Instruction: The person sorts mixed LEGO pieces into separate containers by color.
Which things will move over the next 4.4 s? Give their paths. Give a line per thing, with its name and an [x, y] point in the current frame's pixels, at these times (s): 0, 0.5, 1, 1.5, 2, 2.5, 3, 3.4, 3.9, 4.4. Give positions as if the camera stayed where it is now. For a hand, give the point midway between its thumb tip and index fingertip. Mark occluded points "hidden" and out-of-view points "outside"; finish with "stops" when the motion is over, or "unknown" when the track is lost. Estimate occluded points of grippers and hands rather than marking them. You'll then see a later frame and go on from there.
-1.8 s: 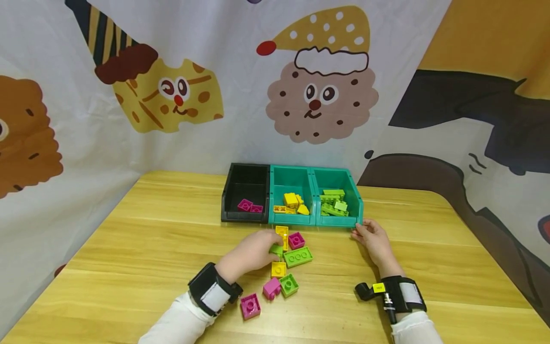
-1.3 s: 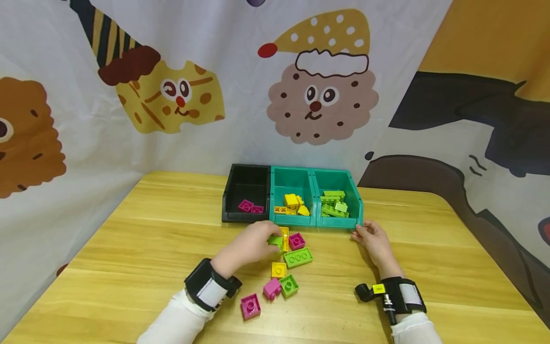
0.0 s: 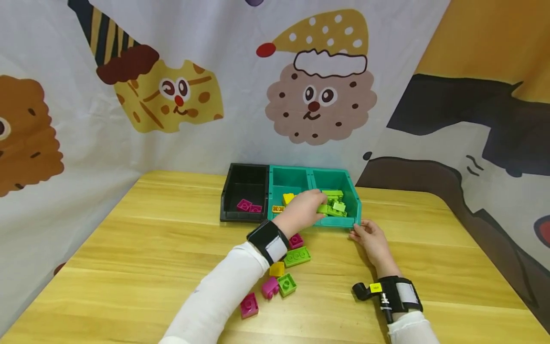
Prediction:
left hand: [330, 212] [336, 214] [334, 212] [334, 212] [333, 212] [330, 219] [303, 247] [295, 256] [285, 267] [272, 293]

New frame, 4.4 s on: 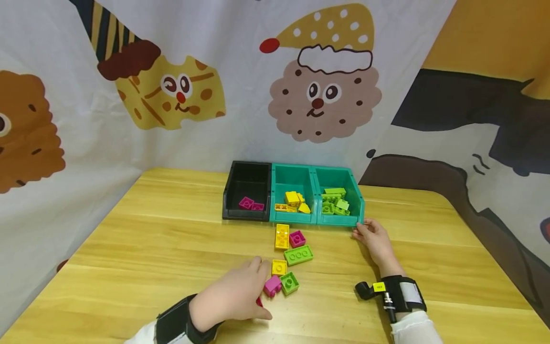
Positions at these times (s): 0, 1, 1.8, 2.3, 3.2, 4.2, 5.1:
magenta square brick: [259, 302] [257, 302] [253, 259] [253, 219] [250, 194] [256, 193] [255, 194]
left hand: [275, 292] [262, 303] [259, 262] [258, 221] [249, 193] [256, 195] [258, 187]

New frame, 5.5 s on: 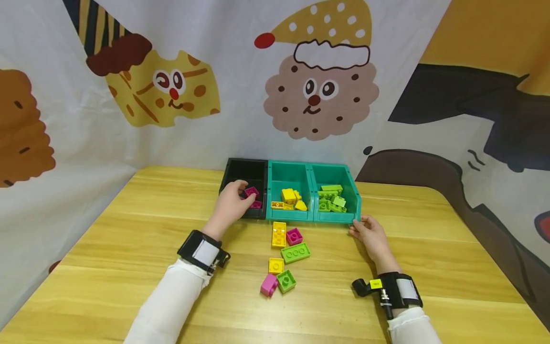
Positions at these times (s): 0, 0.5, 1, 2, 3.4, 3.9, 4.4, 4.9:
pink brick: [269, 284] [269, 284] [269, 284] [271, 288] [270, 290] [265, 270] [262, 237] [249, 199]
left hand: [253, 190] [261, 206] [272, 245] [279, 292] [279, 294] [273, 273] [269, 239] [253, 199]

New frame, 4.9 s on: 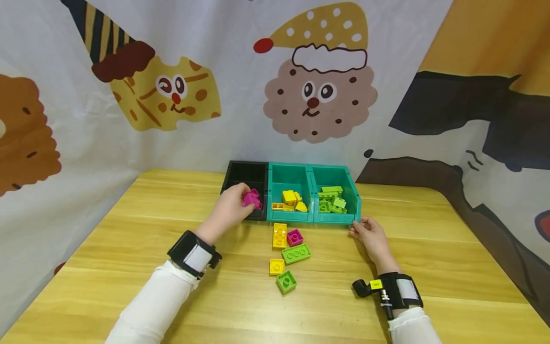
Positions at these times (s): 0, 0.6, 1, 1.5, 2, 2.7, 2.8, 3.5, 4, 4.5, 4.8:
left hand: [254, 200] [245, 189] [246, 191] [247, 197] [251, 192] [276, 201] [278, 206] [283, 246] [283, 263] [281, 272] [282, 274]

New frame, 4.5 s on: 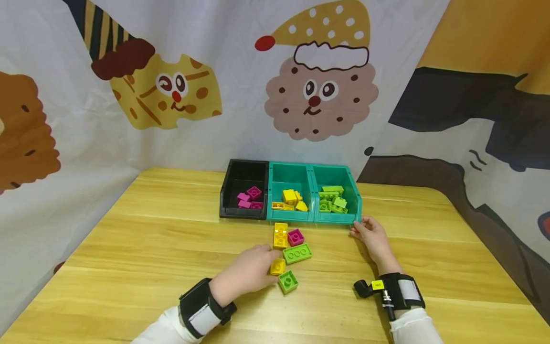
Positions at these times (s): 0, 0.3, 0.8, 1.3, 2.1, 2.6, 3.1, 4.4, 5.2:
yellow square brick: [278, 267] [278, 267] [277, 269] [276, 269] [271, 256] [267, 243] [272, 218] [283, 197] [291, 202]
left hand: [283, 270] [284, 273] [282, 273] [279, 270] [277, 259] [273, 243] [277, 219] [288, 196] [296, 205]

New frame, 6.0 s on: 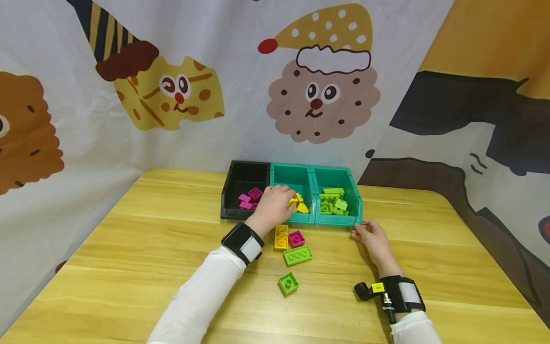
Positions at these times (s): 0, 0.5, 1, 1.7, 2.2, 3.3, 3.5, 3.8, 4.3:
long yellow brick: [281, 237] [281, 237] [281, 237] [284, 239] [283, 242] [279, 230] [280, 228] [279, 221] [278, 202]
left hand: [299, 202] [301, 222] [294, 232] [291, 240] [286, 244] [282, 230] [282, 229] [283, 221] [281, 205]

